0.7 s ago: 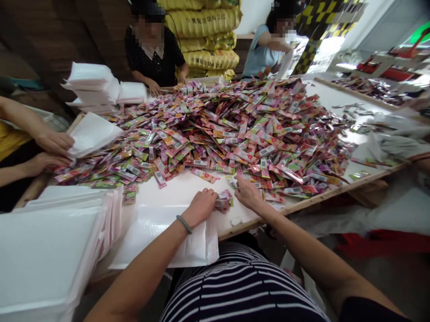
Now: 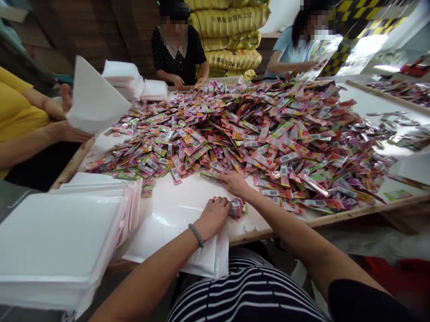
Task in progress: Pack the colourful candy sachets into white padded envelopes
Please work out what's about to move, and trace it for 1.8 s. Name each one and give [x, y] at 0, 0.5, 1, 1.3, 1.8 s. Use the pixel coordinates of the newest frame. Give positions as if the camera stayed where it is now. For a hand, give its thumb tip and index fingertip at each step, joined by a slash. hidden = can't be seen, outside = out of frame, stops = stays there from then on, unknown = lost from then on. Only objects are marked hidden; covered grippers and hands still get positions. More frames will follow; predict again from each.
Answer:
left hand: [227, 211]/[229, 209] [222, 211]/[223, 200] [225, 212]/[225, 194] [225, 212]/[227, 195] [225, 210]/[222, 183]

